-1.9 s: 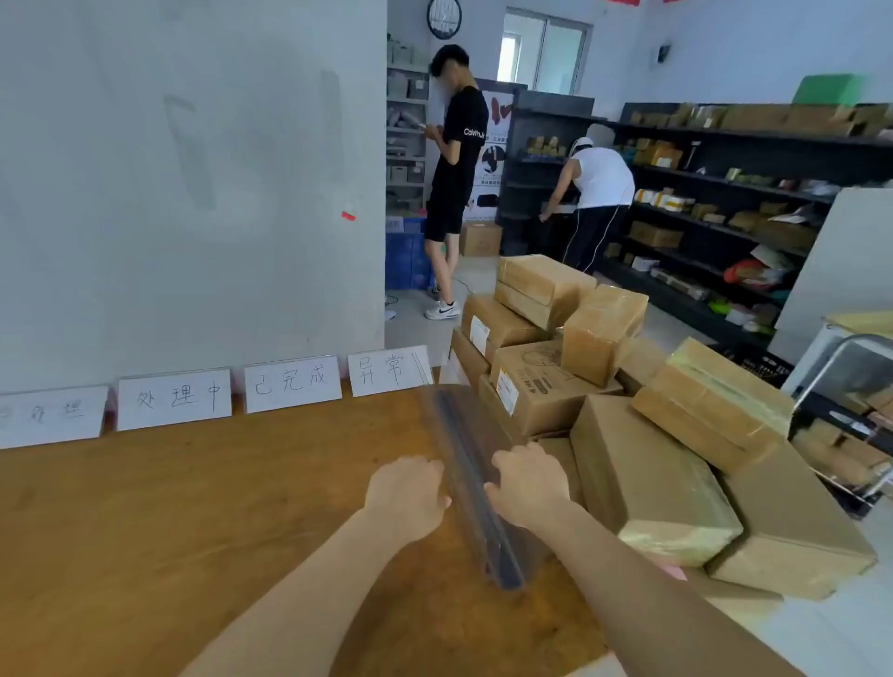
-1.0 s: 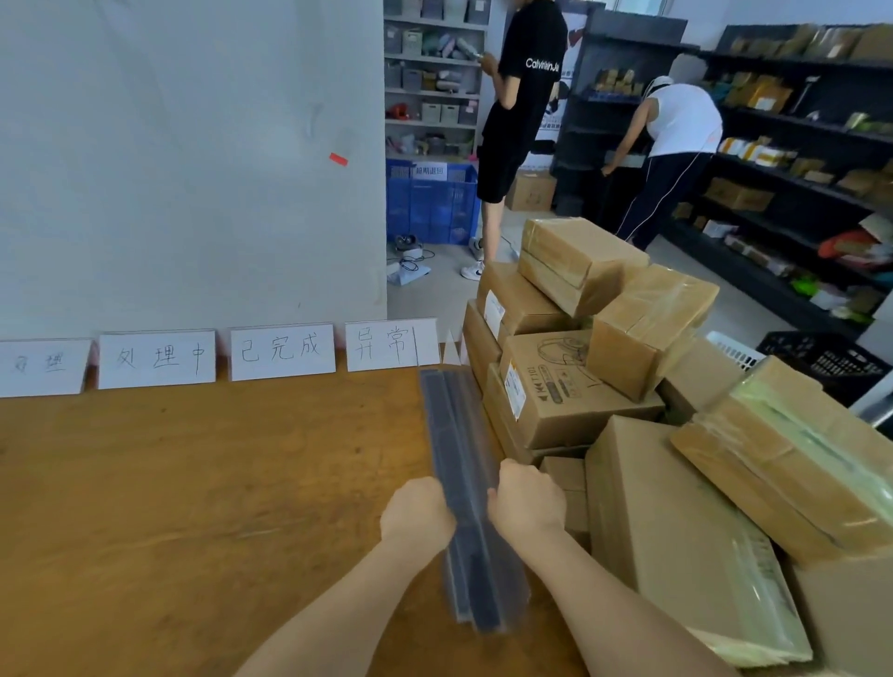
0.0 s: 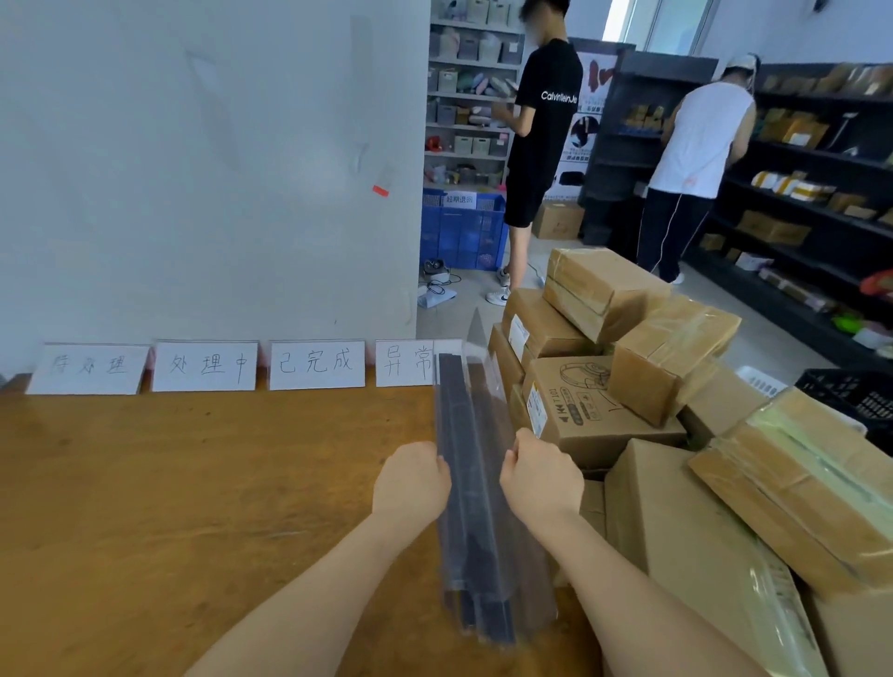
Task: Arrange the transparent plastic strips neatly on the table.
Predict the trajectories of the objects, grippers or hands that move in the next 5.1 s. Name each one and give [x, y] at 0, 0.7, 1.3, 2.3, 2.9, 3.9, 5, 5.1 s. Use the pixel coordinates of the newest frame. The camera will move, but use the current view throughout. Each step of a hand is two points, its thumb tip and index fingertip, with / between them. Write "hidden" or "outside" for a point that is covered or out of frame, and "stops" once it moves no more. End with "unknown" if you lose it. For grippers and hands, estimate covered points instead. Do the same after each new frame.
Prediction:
transparent plastic strip with dark band: [455, 472] [420, 407] [322, 431] outside outside outside outside outside
transparent plastic strip with dark band: [494, 482] [476, 438] [384, 443] outside outside outside outside outside
left hand: [434, 446]/[436, 472] [391, 388]/[398, 414] [286, 411]/[293, 440] outside outside outside outside outside
right hand: [508, 444]/[513, 444] [501, 409]/[505, 405] [415, 398]/[420, 402] [56, 577]/[66, 586] outside/[1, 582] outside outside outside

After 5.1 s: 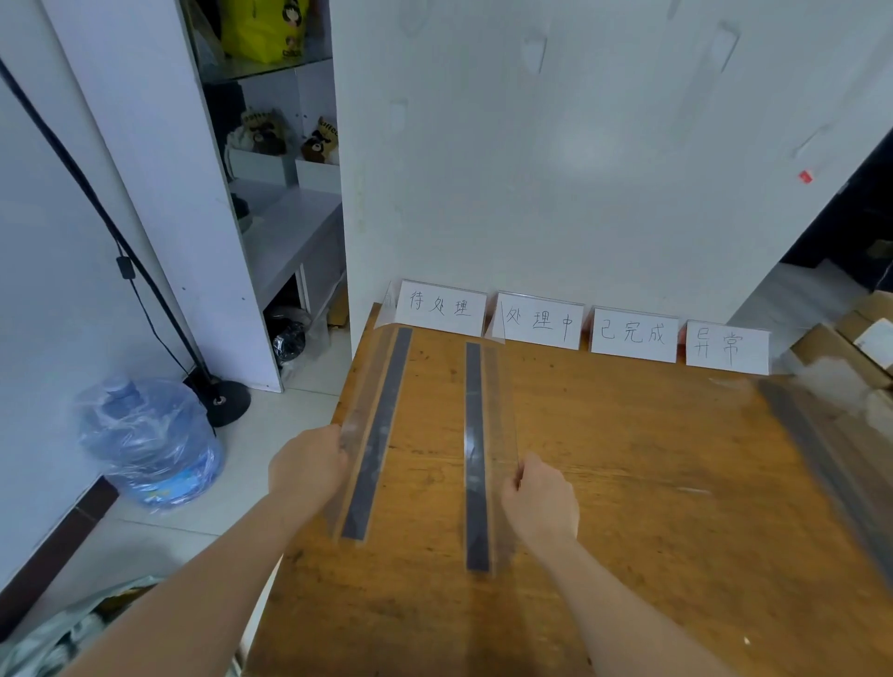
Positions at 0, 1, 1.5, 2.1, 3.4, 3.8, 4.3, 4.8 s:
left hand: [341, 438]/[341, 450] [335, 435]/[335, 440] [341, 434]/[336, 438] [339, 434]/[337, 441] [365, 422]/[355, 394] [409, 397]/[404, 358] [505, 391]/[511, 377] [697, 435]/[696, 421]
right hand: [512, 473]/[514, 482] [514, 460]/[511, 470] [508, 461]/[509, 464] [509, 461]/[507, 467] [503, 447]/[519, 428] [526, 431]/[536, 406] [639, 452]/[653, 423] [833, 517]/[846, 487]

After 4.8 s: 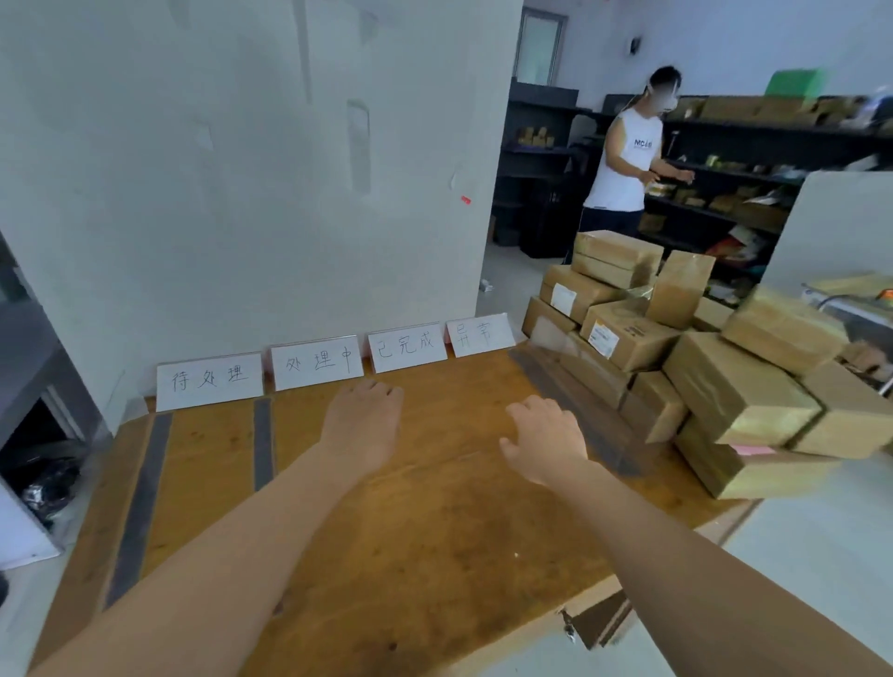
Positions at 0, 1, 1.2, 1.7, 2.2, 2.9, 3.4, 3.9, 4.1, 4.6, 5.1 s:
transparent plastic strip with dark band: hidden [585, 401] [585, 401] [583, 397] [584, 398] [559, 421] [498, 450] [442, 451] [433, 450] [432, 442] [433, 442]
transparent plastic strip with dark band: hidden [594, 400] [594, 400] [591, 400] [602, 397] [571, 412] [545, 427] [510, 428] stops
left hand: [396, 411]/[397, 400] [574, 389]/[569, 375] [587, 385]/[576, 373] [584, 402]/[565, 399] [570, 395]/[563, 395] [539, 420]/[543, 426] [477, 445]/[482, 455] [421, 449]/[426, 458] [412, 453]/[415, 458] [412, 448]/[416, 453] [410, 455]/[412, 452]
right hand: [499, 432]/[509, 407] [634, 407]/[634, 397] [629, 399]/[632, 390] [627, 397]/[632, 399] [632, 381]/[633, 395] [606, 393]/[612, 409] [573, 404]/[582, 419] [539, 415]/[545, 428] [538, 420]/[543, 434] [550, 425]/[545, 435] [549, 422]/[550, 432]

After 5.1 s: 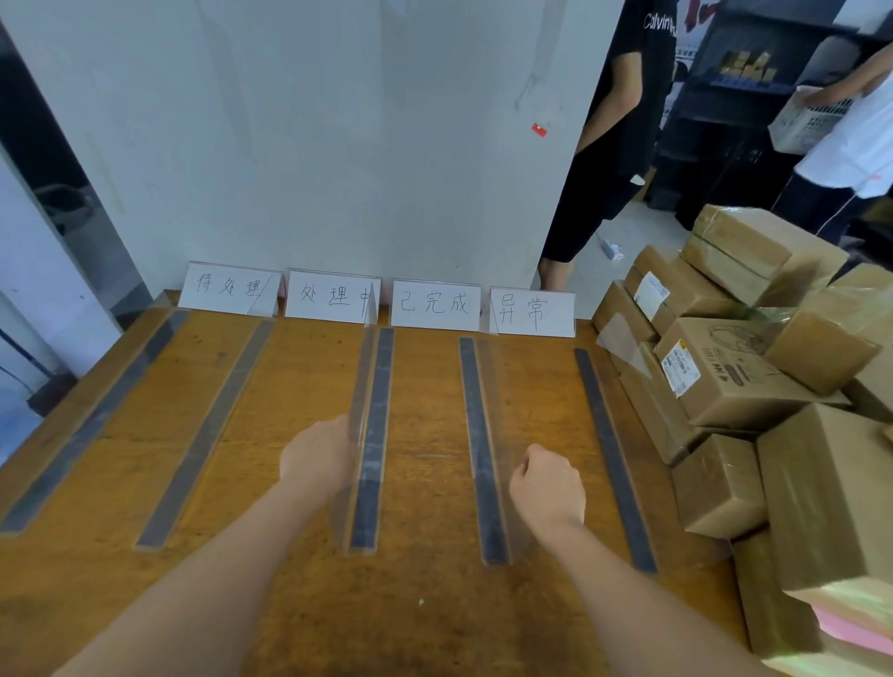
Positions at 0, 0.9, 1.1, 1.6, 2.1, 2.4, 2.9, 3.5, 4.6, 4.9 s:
left hand: [341, 439]/[349, 436] [331, 441]/[345, 436] [328, 443]/[341, 437] [323, 444]/[338, 437] [345, 432]/[335, 436] [346, 433]/[333, 436] [349, 431]/[333, 417] [330, 432]/[344, 436] [351, 424]/[348, 420] [350, 426]/[344, 419]
right hand: [530, 462]/[525, 474] [520, 453]/[518, 467] [528, 456]/[521, 472] [525, 452]/[525, 464] [515, 446]/[524, 450] [518, 446]/[528, 445] [513, 439]/[529, 428] stops

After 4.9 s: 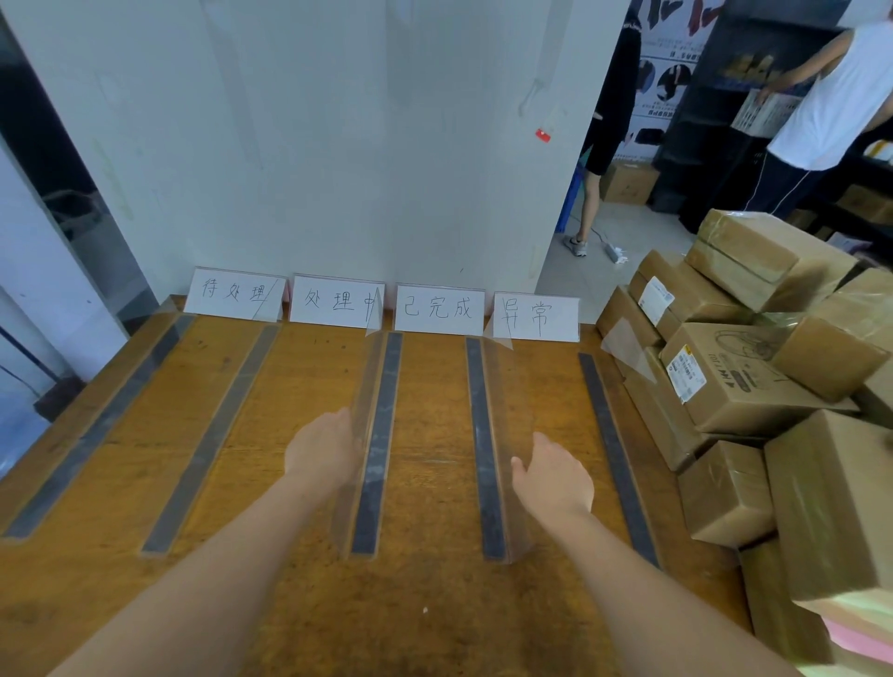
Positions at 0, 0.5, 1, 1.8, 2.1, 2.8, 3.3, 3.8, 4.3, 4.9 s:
right hand: [518, 447]/[535, 433] [520, 447]/[535, 438] [523, 454]/[524, 450] [538, 457]/[536, 462] [528, 457]/[533, 455] [524, 453]/[526, 463] [520, 452]/[530, 452] [512, 446]/[539, 415] [412, 442]/[428, 439] [335, 493]/[356, 509]

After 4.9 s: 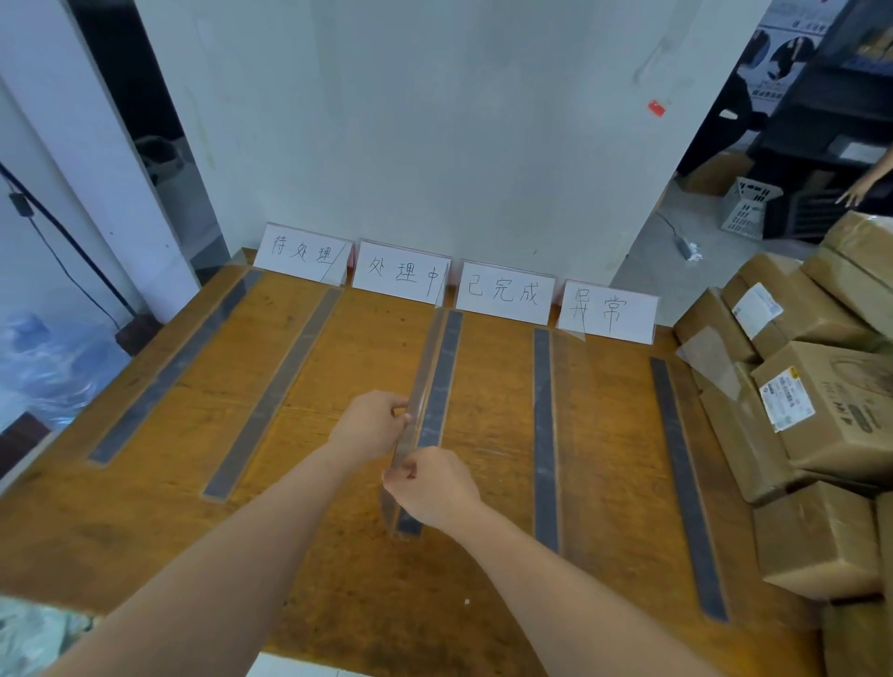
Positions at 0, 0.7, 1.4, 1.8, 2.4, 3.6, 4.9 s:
left hand: [406, 409]/[407, 393] [402, 404]/[407, 396] [390, 409]/[388, 404] [412, 417]/[412, 420] [419, 412]/[409, 402] [404, 418]/[413, 406] [396, 430]/[406, 445]
right hand: [391, 472]/[413, 493] [388, 467]/[404, 487] [398, 461]/[416, 487] [417, 460]/[431, 483] [417, 465]/[432, 483] [438, 460]/[448, 472] [452, 455]/[462, 451]

